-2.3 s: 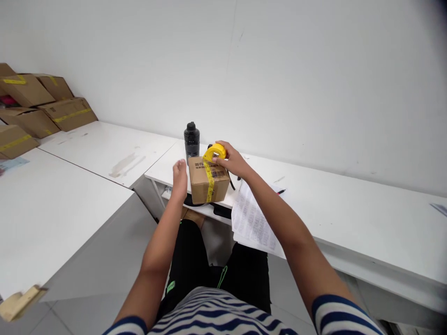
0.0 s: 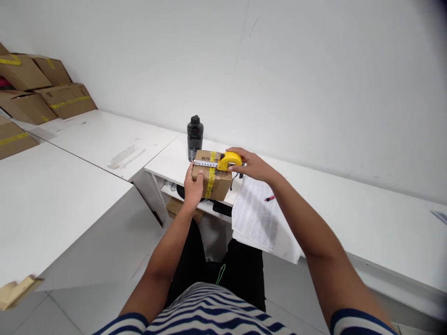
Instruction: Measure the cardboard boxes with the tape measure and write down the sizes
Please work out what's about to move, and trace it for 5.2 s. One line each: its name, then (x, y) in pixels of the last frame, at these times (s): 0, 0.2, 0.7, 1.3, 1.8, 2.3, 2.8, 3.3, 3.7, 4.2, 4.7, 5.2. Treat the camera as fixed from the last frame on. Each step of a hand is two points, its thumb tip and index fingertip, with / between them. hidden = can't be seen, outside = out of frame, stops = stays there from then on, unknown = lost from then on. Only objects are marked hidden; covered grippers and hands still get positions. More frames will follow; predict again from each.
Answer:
small cardboard box with yellow tape: (212, 176) (213, 181) (210, 174) (213, 173) (217, 173) (224, 167) (200, 178) (198, 177) (198, 175) (202, 174) (204, 175) (203, 170)
yellow tape measure: (230, 162) (207, 159) (232, 152) (247, 155) (251, 156) (262, 156) (222, 164) (200, 156) (185, 151) (192, 150) (194, 151) (232, 158)
left hand: (200, 170)/(192, 160) (200, 170)/(193, 160) (198, 174)/(192, 165) (199, 184)/(191, 169) (202, 178)/(195, 167) (204, 167)/(202, 159) (190, 156)/(190, 167) (176, 159)/(179, 159) (187, 164)/(182, 155) (189, 163)/(183, 153) stops
right hand: (228, 168)/(223, 150) (208, 166)/(202, 147) (227, 157)/(235, 148) (242, 155)/(253, 149) (246, 157)/(257, 153) (260, 153)/(261, 154) (220, 164)/(224, 158) unknown

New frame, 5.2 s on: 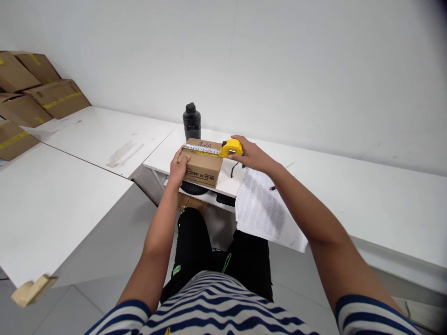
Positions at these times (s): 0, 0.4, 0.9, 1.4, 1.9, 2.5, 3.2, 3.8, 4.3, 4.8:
yellow tape measure: (232, 149) (226, 148) (193, 138) stops
red pen: (273, 188) (273, 188) (273, 188) (278, 178) (323, 190) (321, 190) (324, 191) (327, 191) stops
right hand: (230, 157)/(228, 138) (223, 155)/(223, 137) (207, 146)/(209, 125) (293, 178)/(283, 174) (311, 178)/(299, 188) (301, 183)/(302, 194) (302, 183)/(301, 193) (304, 184)/(301, 193) (305, 184)/(303, 193) (304, 186)/(299, 194)

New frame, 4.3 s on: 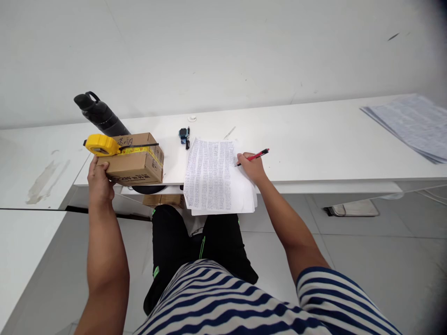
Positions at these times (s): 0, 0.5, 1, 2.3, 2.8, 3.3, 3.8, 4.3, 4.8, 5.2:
small cardboard box with yellow tape: (134, 159) (135, 163) (136, 170) (130, 171) (141, 179) (140, 173) stops
yellow tape measure: (102, 145) (102, 145) (102, 145) (150, 142) (110, 157) (159, 149) (168, 148) (166, 149) stops
red pen: (253, 157) (250, 161) (171, 209) stops
left hand: (109, 166)/(98, 153) (107, 165)/(99, 157) (107, 170)/(102, 160) (107, 171)/(101, 160) (115, 174)/(104, 162) (116, 173)/(109, 161) stops
right hand: (239, 155)/(240, 165) (239, 157)/(238, 166) (192, 148)/(188, 131) (143, 149)/(139, 128) (102, 165)/(90, 149) (150, 158)/(143, 140) (163, 156)/(155, 139) (161, 157)/(153, 138) stops

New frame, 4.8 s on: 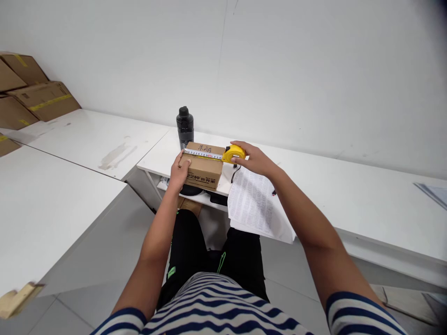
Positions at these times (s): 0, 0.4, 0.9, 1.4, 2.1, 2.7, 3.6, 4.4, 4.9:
small cardboard box with yellow tape: (203, 165) (203, 165) (203, 165) (203, 166) (203, 165) (203, 166) (205, 173) (206, 173) (209, 168)
yellow tape measure: (234, 154) (234, 154) (234, 155) (234, 154) (231, 153) (231, 153) (200, 141) (201, 147) (236, 167)
left hand: (188, 160)/(184, 150) (189, 160)/(184, 150) (189, 159)/(184, 150) (188, 160)/(184, 150) (190, 159)/(185, 150) (189, 159)/(184, 150) (193, 154)/(185, 143) (199, 159)/(198, 150) (199, 157)/(197, 148)
right hand: (232, 159)/(229, 143) (232, 159)/(229, 143) (232, 159)/(229, 143) (231, 159)/(228, 143) (229, 158)/(226, 142) (228, 158)/(226, 141) (195, 141)/(200, 130) (198, 149)/(198, 139) (233, 169)/(233, 155)

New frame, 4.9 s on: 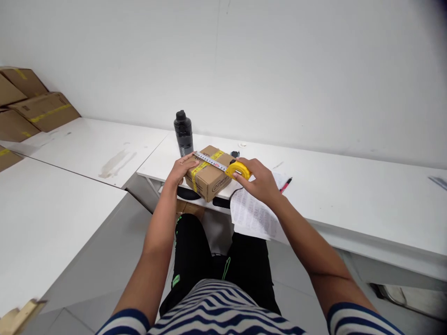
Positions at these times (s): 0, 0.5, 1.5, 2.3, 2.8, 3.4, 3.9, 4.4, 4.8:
yellow tape measure: (238, 171) (233, 170) (231, 167) (247, 150) (221, 148) (195, 149) (230, 155) (231, 157) (231, 159)
left hand: (199, 162)/(197, 153) (199, 162)/(196, 153) (199, 161)/(195, 154) (188, 173)/(187, 167) (184, 157)/(187, 154) (190, 160)/(186, 151) stops
right hand: (235, 174)/(234, 159) (230, 173)/(231, 158) (228, 173)/(230, 155) (245, 146)/(250, 143) (215, 153)/(222, 136) (196, 154)/(192, 138) (227, 162)/(225, 143) (227, 163)/(226, 146) (227, 165)/(227, 148)

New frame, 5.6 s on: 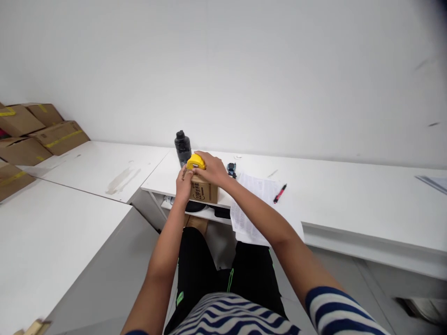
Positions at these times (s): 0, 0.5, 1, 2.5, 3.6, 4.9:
small cardboard box with yellow tape: (204, 188) (199, 175) stops
yellow tape measure: (196, 164) (239, 205) (253, 183) (250, 183) (254, 184) (259, 184)
red pen: (280, 194) (280, 194) (293, 184) (300, 195) (301, 194) (281, 190)
left hand: (191, 170)/(186, 164) (246, 202)/(236, 199) (261, 185)/(249, 177) (254, 181)/(240, 176) (257, 182)/(250, 169) (262, 181)/(256, 173)
right hand: (195, 169)/(193, 153) (262, 204)/(251, 192) (288, 183)/(284, 183) (283, 189)/(288, 199) (287, 189)/(290, 199) (289, 189)/(286, 183)

